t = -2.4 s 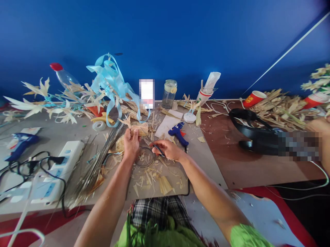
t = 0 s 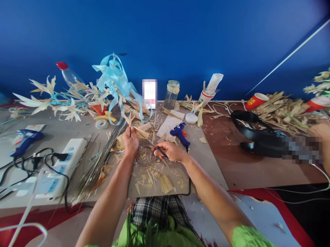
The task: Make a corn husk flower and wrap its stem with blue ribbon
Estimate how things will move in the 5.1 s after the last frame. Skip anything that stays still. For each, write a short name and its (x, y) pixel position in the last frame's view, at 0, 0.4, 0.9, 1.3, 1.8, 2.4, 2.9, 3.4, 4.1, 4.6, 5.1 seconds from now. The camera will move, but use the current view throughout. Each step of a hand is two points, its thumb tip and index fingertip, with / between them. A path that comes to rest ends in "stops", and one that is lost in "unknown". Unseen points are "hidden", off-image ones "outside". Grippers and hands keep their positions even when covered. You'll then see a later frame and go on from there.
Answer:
black-handled scissors: (156, 149) (158, 145) (157, 145) (159, 141) (156, 143) (156, 147) (155, 148) (155, 147) (160, 142) (164, 132) (163, 126)
small corn husk flower: (129, 121) (130, 122) (133, 121) (135, 125) (136, 123) (139, 123) (139, 123) (141, 123) (139, 123) (137, 124) (145, 126)
wide corn husk piece: (141, 132) (145, 131) (147, 132) (149, 125) (145, 129) (145, 131) (146, 131) (148, 131) (147, 129) (147, 127) (154, 130)
left hand: (134, 126)/(136, 133) (136, 126)/(138, 132) (138, 126)/(140, 132) (141, 127)/(142, 127) (143, 128)/(144, 132) (142, 128)/(144, 131) (142, 128)/(144, 132) (145, 129)/(145, 136) unknown
right hand: (152, 156)/(154, 154) (154, 152)/(153, 148) (155, 152)/(152, 148) (154, 146)/(153, 143) (154, 148)/(152, 145) (152, 151)/(151, 149) (151, 151)/(150, 149) (151, 150)/(150, 149) (154, 145)/(154, 143) (156, 134)/(158, 128) (157, 127)/(163, 120)

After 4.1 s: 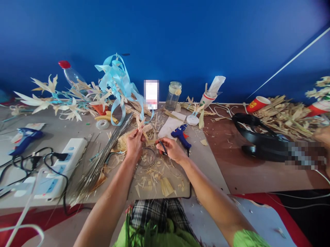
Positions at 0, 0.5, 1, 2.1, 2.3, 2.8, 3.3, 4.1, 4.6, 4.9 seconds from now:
black-handled scissors: (161, 143) (166, 133) (165, 127) (155, 135) (155, 135) (155, 136) (157, 135) (157, 137) (160, 134) (162, 131)
small corn husk flower: (140, 124) (138, 124) (147, 127) (145, 128) (145, 128) (148, 128) stops
wide corn husk piece: (149, 130) (149, 128) (155, 131) hidden hidden hidden hidden (156, 151) stops
right hand: (155, 146)/(155, 144) (158, 135)/(160, 129) (159, 128)/(165, 121) (154, 141)/(152, 140) (154, 141)/(152, 140) (154, 141)/(150, 141) (153, 138)/(152, 138) (153, 140)/(152, 140) (156, 137)/(156, 138) (160, 138)/(162, 130)

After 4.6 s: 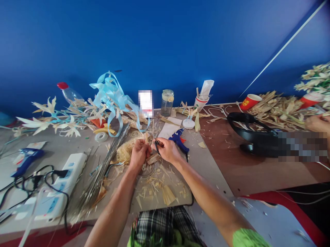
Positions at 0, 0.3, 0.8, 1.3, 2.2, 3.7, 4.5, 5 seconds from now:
right hand: (153, 145)/(154, 146) (158, 145)/(159, 138) (161, 145)/(162, 144) (159, 143)/(159, 143) (152, 139)/(152, 143) (153, 136)/(152, 138) (151, 139)/(150, 141) (150, 140)/(149, 143)

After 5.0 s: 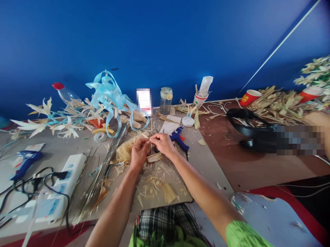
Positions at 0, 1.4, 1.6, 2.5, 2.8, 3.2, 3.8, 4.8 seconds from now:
small corn husk flower: (148, 139) (146, 140) (145, 138) (142, 137) (141, 138) (140, 138) (141, 138) (148, 136)
left hand: (150, 142)/(149, 142) (146, 140)/(145, 142) (145, 139)/(145, 142) (140, 138)/(142, 141) (138, 139)/(141, 142) (137, 138)/(138, 140) (138, 138)/(140, 140) (150, 143)/(150, 144)
right hand: (150, 139)/(149, 142) (148, 143)/(148, 146) (152, 139)/(153, 143) (155, 136)/(155, 139) (155, 149)/(153, 152) (154, 143)/(152, 146) (152, 149)/(150, 151) (161, 128)/(162, 130)

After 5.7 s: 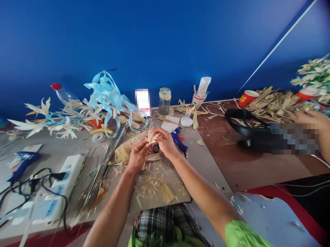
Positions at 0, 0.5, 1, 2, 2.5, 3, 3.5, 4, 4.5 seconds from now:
left hand: (151, 144)/(152, 146) (150, 144)/(150, 145) (151, 145)/(152, 144) (150, 144)/(151, 150) (151, 144)/(153, 147) (149, 144)/(149, 142) (148, 144)/(148, 142) (149, 147)/(149, 145) (147, 145)/(146, 143)
right hand: (152, 136)/(153, 136) (153, 135)/(153, 137) (152, 136)/(153, 137) (156, 130)/(157, 132) (155, 131)/(155, 134) (154, 133)/(154, 135) (153, 135)/(153, 137) (152, 137)/(158, 141) (156, 130)/(154, 134)

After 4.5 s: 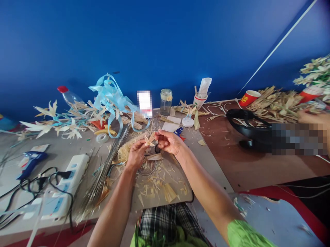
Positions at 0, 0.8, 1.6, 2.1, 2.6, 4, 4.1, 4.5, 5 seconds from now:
blue hot glue gun: (179, 133) (174, 139) (192, 131) (175, 140) (170, 138) (174, 138) stops
sprig of pale husk petals: hidden hidden (188, 118) (165, 132) (159, 138) stops
right hand: (158, 130)/(156, 134) (177, 147)/(180, 139) (185, 136)/(188, 133) (170, 144)/(166, 144) (166, 146)/(165, 148) (167, 147)/(171, 149) stops

